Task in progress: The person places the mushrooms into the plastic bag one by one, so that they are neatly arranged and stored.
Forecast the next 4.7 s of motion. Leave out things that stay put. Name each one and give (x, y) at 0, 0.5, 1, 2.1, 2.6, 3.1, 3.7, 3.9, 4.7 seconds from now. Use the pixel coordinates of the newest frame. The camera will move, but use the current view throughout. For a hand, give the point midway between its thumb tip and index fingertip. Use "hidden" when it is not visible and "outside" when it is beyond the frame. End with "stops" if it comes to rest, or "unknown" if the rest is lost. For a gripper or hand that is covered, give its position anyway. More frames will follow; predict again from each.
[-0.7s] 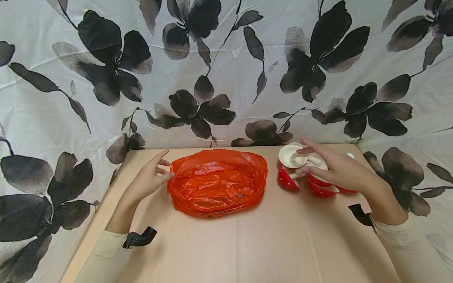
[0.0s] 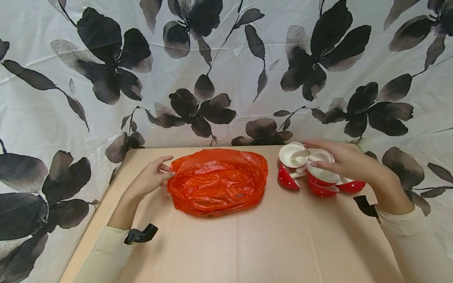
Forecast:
red-capped toy mushroom with white stem: (296, 155) (296, 155) (297, 155) (298, 155) (297, 150) (295, 141) (290, 137) (287, 137) (278, 138)
right hand: (308, 156) (302, 155) (305, 154) (310, 160) (309, 154) (306, 149) (299, 148) (297, 147) (288, 149)

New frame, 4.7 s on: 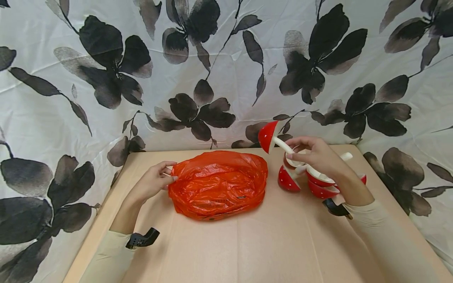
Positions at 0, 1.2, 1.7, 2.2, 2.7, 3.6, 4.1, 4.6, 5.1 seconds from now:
red-capped toy mushroom with white stem: (275, 140) (256, 141) (243, 146) (233, 150) (224, 159) (213, 171) (209, 176) (203, 184) (199, 189)
right hand: (286, 151) (268, 152) (256, 156) (246, 160) (236, 167) (224, 178) (219, 183) (213, 191) (208, 196)

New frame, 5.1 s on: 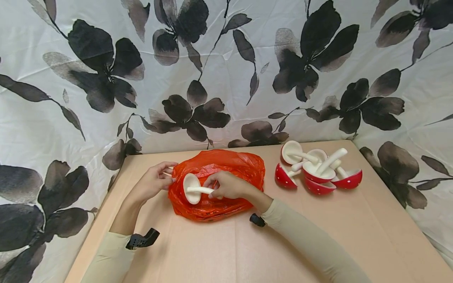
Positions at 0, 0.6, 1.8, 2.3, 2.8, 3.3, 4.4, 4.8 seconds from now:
right hand: (205, 196) (201, 198) (203, 200) (204, 201) (205, 198) (206, 197) (240, 175) (259, 169)

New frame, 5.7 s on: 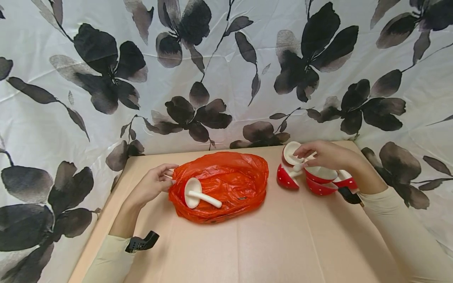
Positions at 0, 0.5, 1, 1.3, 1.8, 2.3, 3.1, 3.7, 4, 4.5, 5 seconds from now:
red-capped toy mushroom with white stem: (322, 173) (322, 173) (323, 172) (326, 173) (327, 173) (317, 157) (293, 150) (278, 150) (273, 151) (270, 149) (266, 146)
right hand: (299, 162) (315, 159) (328, 164) (332, 167) (336, 171) (328, 159) (300, 154) (284, 156) (279, 157) (272, 156) (266, 154)

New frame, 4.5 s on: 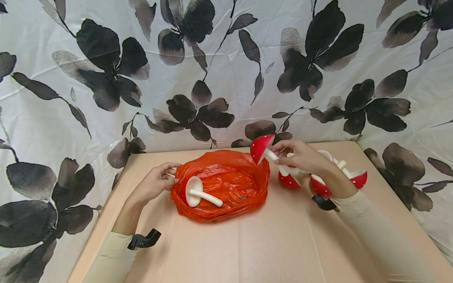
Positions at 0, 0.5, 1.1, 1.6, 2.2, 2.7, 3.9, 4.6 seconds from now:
red-capped toy mushroom with white stem: (267, 153) (262, 151) (248, 155) (238, 158) (232, 160) (228, 161) (215, 168) (208, 166)
right hand: (273, 159) (266, 157) (253, 162) (242, 164) (236, 166) (232, 167) (217, 174) (209, 172)

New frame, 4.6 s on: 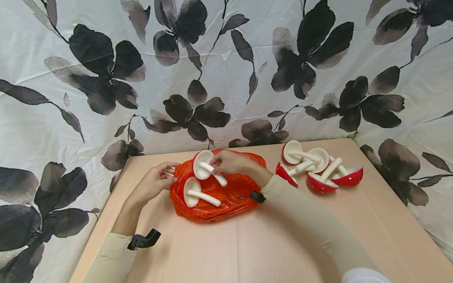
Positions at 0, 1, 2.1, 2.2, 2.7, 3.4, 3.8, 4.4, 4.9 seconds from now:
red-capped toy mushroom with white stem: (207, 167) (202, 167) (201, 174) stops
right hand: (208, 172) (202, 174) (206, 179) (208, 177) (218, 169) (245, 157) (262, 157) (281, 159) (294, 160)

